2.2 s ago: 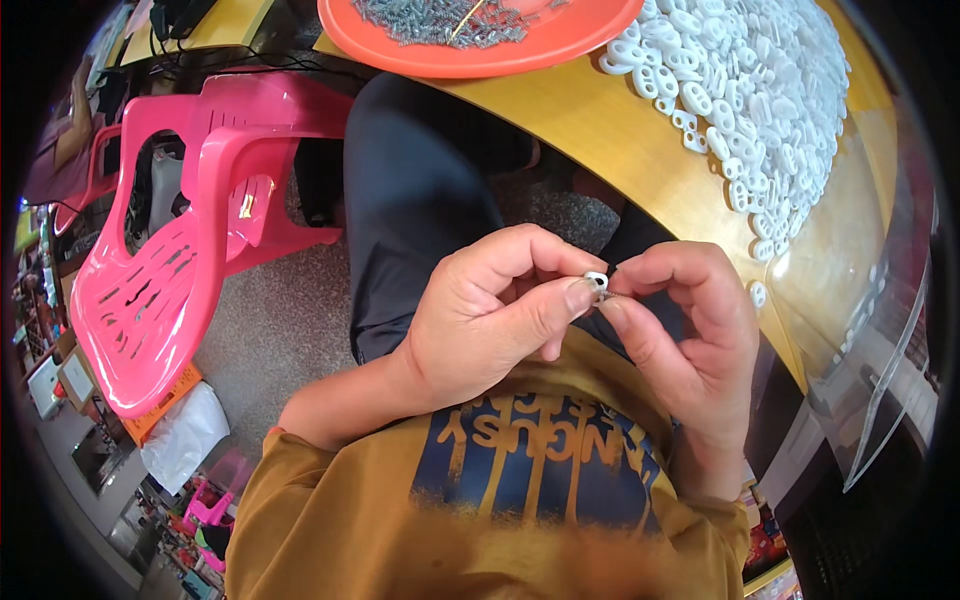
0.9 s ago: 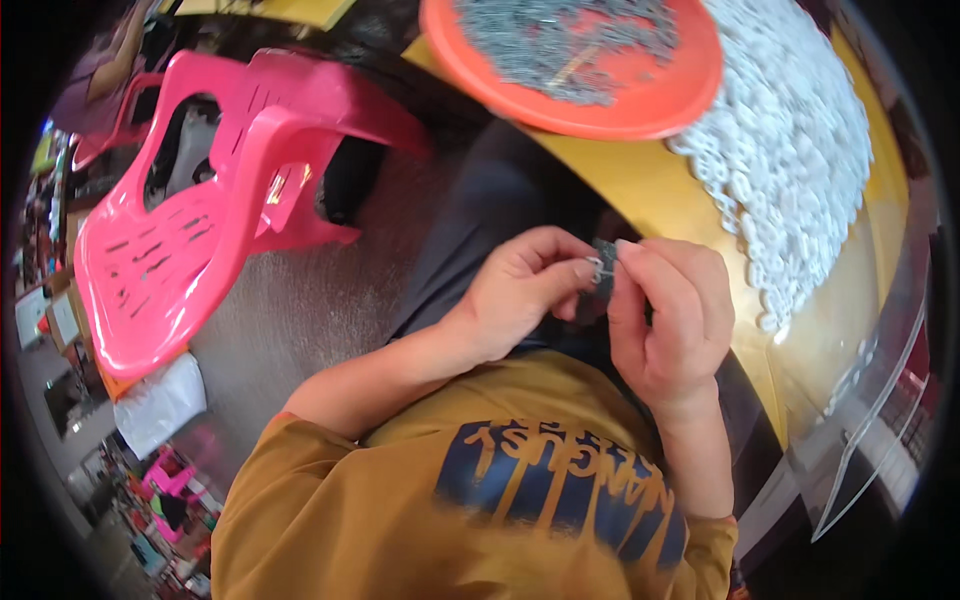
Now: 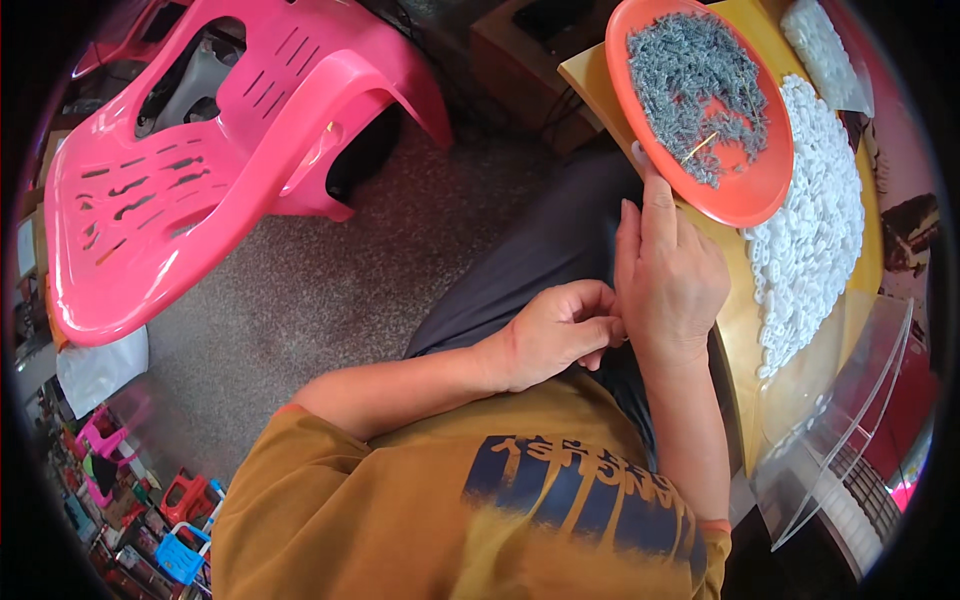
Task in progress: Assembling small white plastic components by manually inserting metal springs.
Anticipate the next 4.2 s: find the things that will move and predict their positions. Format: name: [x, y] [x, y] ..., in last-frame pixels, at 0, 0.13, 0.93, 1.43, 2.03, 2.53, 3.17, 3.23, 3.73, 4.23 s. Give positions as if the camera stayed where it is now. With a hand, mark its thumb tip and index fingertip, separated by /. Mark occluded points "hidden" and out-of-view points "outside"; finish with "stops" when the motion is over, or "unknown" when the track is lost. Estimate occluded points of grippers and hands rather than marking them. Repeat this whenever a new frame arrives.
small white plastic cord-lock plunger: hidden hidden [653, 356] [693, 396] [699, 404] [696, 402] [629, 334] [622, 328] [630, 369] [611, 351]
white oval two-hole plastic housing: hidden hidden [694, 353] [712, 396] [719, 409] [715, 408] [725, 367] hidden hidden hidden
left hand: [626, 325]/[624, 327] [625, 323]/[624, 324] [647, 347]/[654, 339] [690, 392]/[693, 378] [694, 401]/[700, 388] [688, 400]/[695, 389] [626, 329]/[627, 328] [619, 324]/[621, 322] [629, 367]/[629, 370] [612, 344]/[612, 350]
right hand: [639, 210]/[653, 158] [640, 203]/[652, 163] [712, 358]/[705, 328] [722, 408]/[716, 363] [700, 428]/[721, 385] [690, 425]/[724, 391] [746, 355]/[733, 346] [754, 342]/[738, 331] [742, 295]/[736, 270] [730, 200]/[732, 181]

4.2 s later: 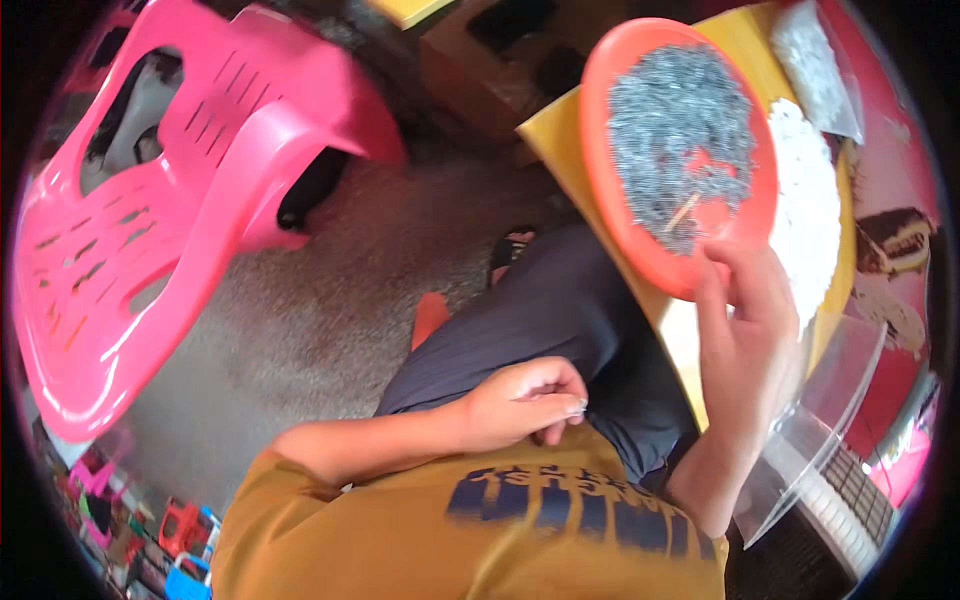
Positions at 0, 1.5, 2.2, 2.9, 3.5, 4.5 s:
small white plastic cord-lock plunger: [579, 408] [578, 389] [597, 393] [693, 282] hidden hidden
small metal coil spring: hidden [693, 232] [723, 246] [769, 270] [759, 279] hidden
left hand: [579, 403]/[580, 406] [575, 384]/[576, 388] [591, 393]/[592, 398] [666, 303]/[714, 271] [726, 290]/[763, 264] [685, 381]/[701, 382]
right hand: [714, 272]/[719, 252] [716, 241]/[721, 234] [758, 212]/[752, 210] [787, 265]/[764, 271] [779, 267]/[752, 273] [711, 384]/[697, 369]

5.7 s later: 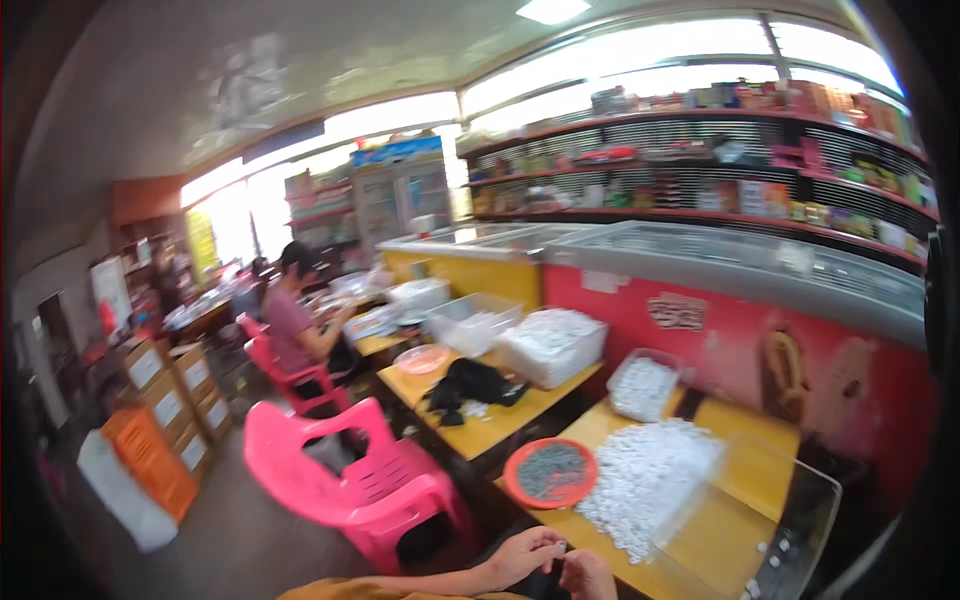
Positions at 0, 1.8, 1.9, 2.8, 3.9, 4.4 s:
left hand: [557, 549]/[563, 542] outside/[511, 594] [503, 597]/[513, 589] [542, 565]/[553, 551] stops
right hand: [574, 555]/[571, 560] outside outside [564, 563]/[562, 562] stops

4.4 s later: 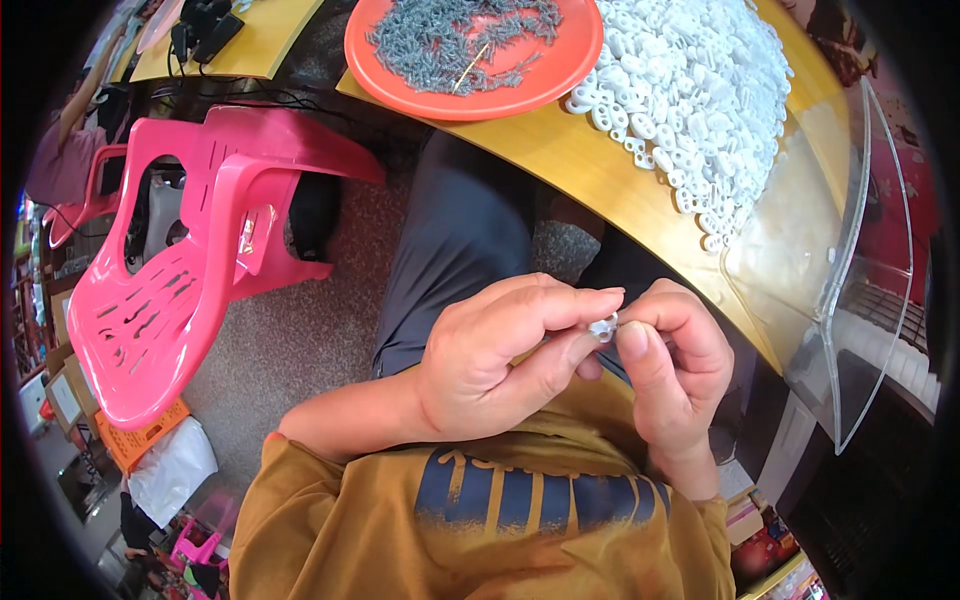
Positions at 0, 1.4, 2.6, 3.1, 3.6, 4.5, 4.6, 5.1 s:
small white plastic cord-lock plunger: [603, 327] [590, 291] [569, 273] [579, 266] [607, 287] [595, 289] stops
white oval two-hole plastic housing: hidden hidden [666, 268] [659, 263] [656, 280] [638, 291] [636, 293] [619, 284]
small metal coil spring: hidden [602, 294] [591, 277] [602, 269] [628, 291] [614, 292] [614, 292] hidden
left hand: [583, 335]/[619, 296] [571, 305]/[594, 269] [554, 283]/[572, 247] [565, 276]/[579, 238] [591, 298]/[607, 265] [582, 300]/[595, 273] [581, 301]/[594, 274] [582, 292]/[593, 269]
right hand: [620, 332]/[620, 332] [606, 300]/[607, 289] [682, 269]/[641, 237] [682, 274]/[632, 227] [670, 299]/[634, 243] [648, 316]/[624, 254] [643, 316]/[622, 254] [612, 310]/[609, 242]

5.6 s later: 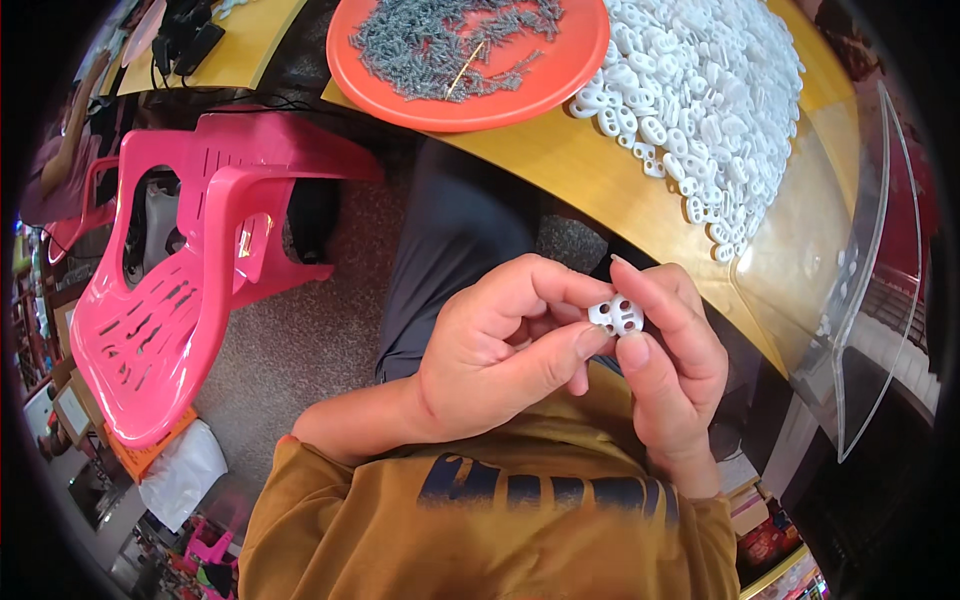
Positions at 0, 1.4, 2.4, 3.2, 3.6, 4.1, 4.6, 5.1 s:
small white plastic cord-lock plunger: [603, 315] [610, 327] [608, 334] [615, 351] [620, 358] [625, 358] [624, 351] [748, 340]
white oval two-hole plastic housing: [627, 316] [627, 314] [623, 322] [621, 338] [626, 346] [631, 351] [628, 347] [619, 347]
left hand: [592, 337]/[604, 300] [592, 342]/[624, 284] [595, 350]/[623, 294] [593, 364]/[612, 313] [597, 374]/[615, 322] [602, 374]/[617, 336] [605, 368]/[617, 333] [588, 338]/[607, 310]
right hand: [626, 337]/[620, 265] [633, 335]/[636, 297] [614, 360]/[627, 301] [609, 373]/[620, 315] [622, 383]/[626, 322] [633, 382]/[632, 328] [634, 374]/[632, 327] [594, 359]/[616, 316]

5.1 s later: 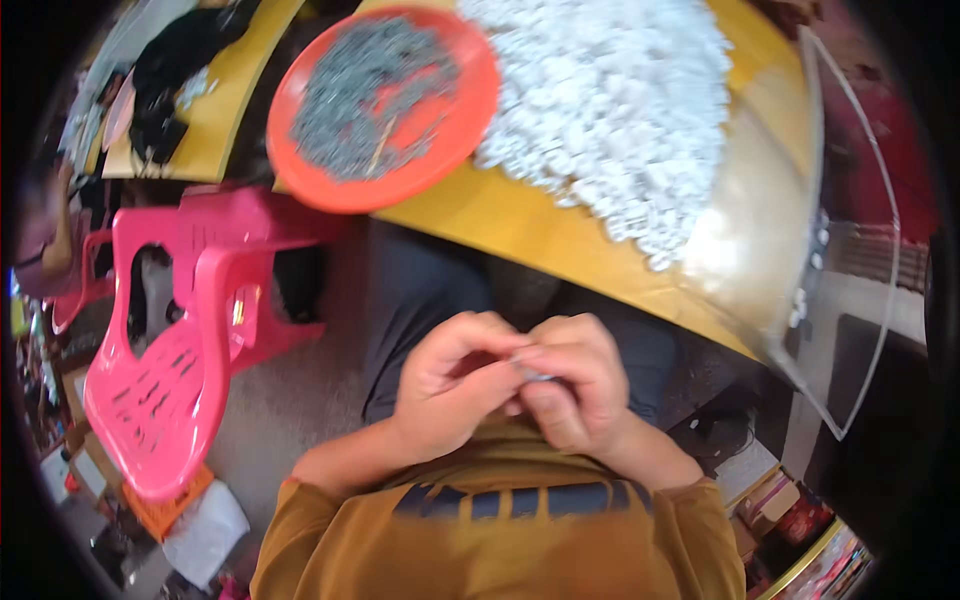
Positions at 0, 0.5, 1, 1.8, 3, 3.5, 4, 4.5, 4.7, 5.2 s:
small white plastic cord-lock plunger: [638, 358] [788, 309] hidden hidden hidden hidden hidden hidden hidden hidden
white oval two-hole plastic housing: [537, 376] [793, 316] hidden hidden hidden hidden hidden hidden hidden hidden
small white plastic cord-lock plunger: [563, 200] [563, 200] [563, 200] [563, 200] [563, 200] [562, 206] [562, 234] [535, 263] [528, 303] [471, 297]
left hand: [511, 371]/[520, 346] [777, 324]/[789, 269] [609, 221]/[634, 191] [425, 249]/[419, 213] [501, 268]/[499, 215] [547, 271]/[565, 215] [533, 281]/[554, 228] [513, 293]/[528, 264] [501, 327]/[515, 306] [473, 316]/[476, 292]
right hand: [518, 390]/[523, 351] [527, 329]/[518, 315] [529, 304]/[517, 292] [508, 309]/[508, 304] [507, 309]/[505, 300] [516, 318]/[511, 307] [514, 319]/[514, 312] [533, 301]/[518, 293] [557, 308]/[536, 310] [492, 300]/[482, 303]

